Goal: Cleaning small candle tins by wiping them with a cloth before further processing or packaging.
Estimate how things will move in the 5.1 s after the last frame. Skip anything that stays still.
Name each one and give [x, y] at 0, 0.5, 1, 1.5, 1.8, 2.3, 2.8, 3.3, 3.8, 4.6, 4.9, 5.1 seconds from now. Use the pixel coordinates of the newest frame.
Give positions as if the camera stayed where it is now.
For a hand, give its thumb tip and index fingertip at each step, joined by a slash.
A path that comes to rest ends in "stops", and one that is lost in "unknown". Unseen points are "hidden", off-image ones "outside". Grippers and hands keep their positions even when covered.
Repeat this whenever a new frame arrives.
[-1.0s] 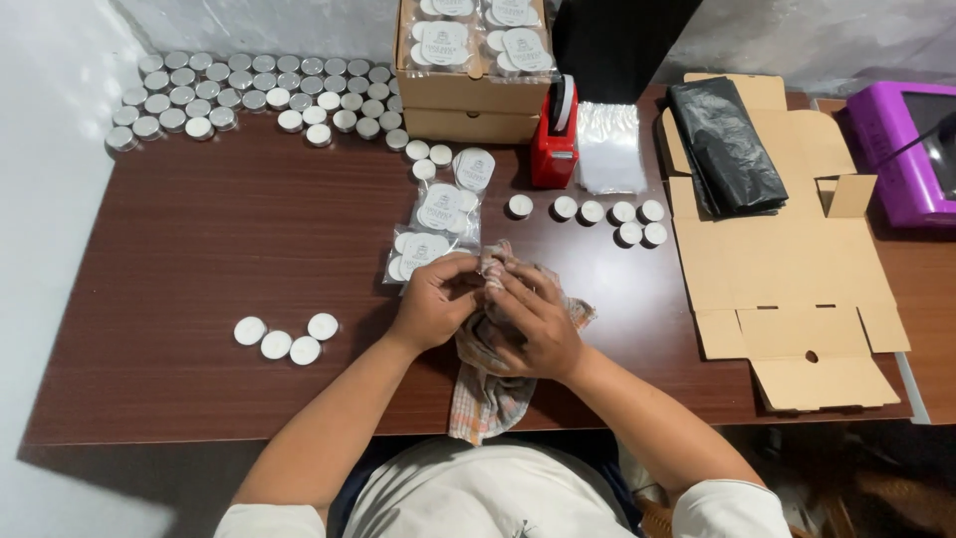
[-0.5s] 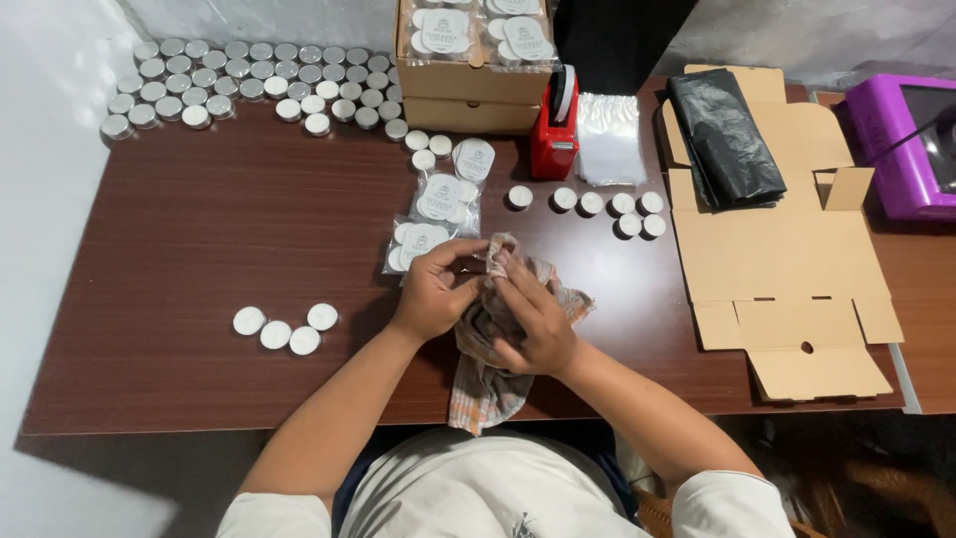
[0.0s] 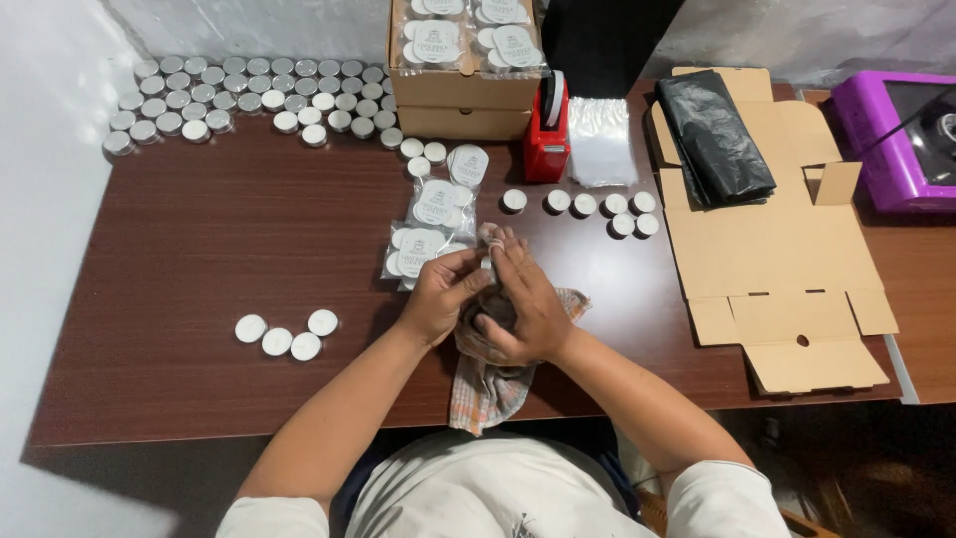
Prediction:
left hand: [495, 265]/[502, 246] [480, 261]/[475, 235] [482, 260]/[486, 240] [501, 276]/[505, 259] [496, 271]/[502, 247] [500, 275]/[506, 253] [496, 287]/[489, 233] [497, 276]/[496, 237] [475, 262]/[483, 237] [484, 263]/[495, 243] [493, 266]/[505, 245] [489, 273]/[498, 247]
right hand: [476, 317]/[491, 247] [475, 328]/[485, 265] [474, 327]/[480, 266] [474, 317]/[492, 242] [473, 318]/[494, 242] [480, 304]/[498, 239] [489, 303]/[488, 256] [484, 309]/[496, 243] [473, 331]/[483, 260] [469, 351]/[477, 271] [469, 345]/[479, 267] [476, 321]/[499, 237]

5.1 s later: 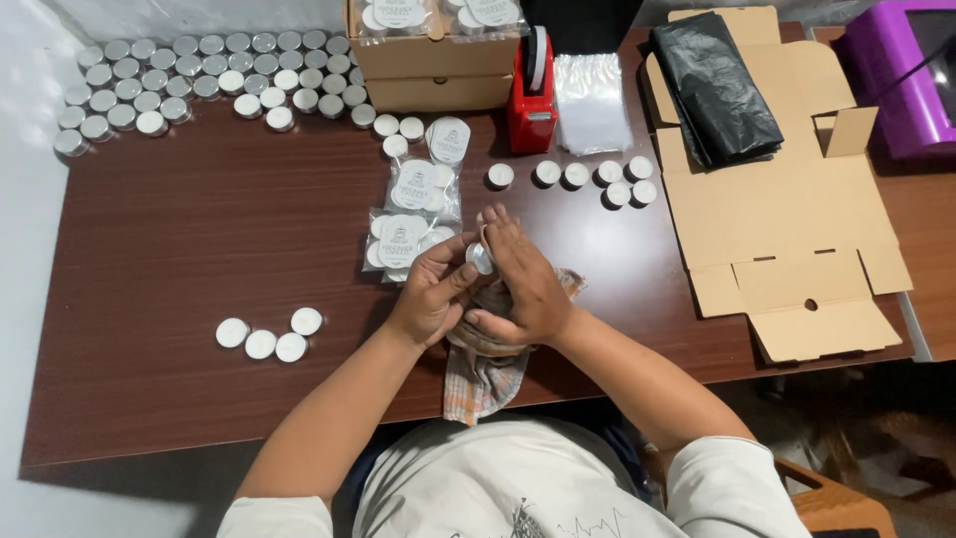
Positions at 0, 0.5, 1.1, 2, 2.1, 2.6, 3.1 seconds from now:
small silver candle tin: [480, 259] [466, 246] [463, 244] [469, 248] [464, 244] [471, 245] [474, 250]
left hand: [477, 263]/[486, 234] [470, 257]/[473, 228] [458, 252]/[469, 229] [470, 256]/[472, 220] [466, 251]/[468, 219] [468, 252]/[468, 227] [469, 255]/[472, 236]
right hand: [466, 314]/[484, 225] [466, 332]/[470, 253] [465, 346]/[459, 269] [472, 318]/[473, 238] [465, 322]/[470, 241] [470, 305]/[472, 234] [482, 280]/[486, 238]

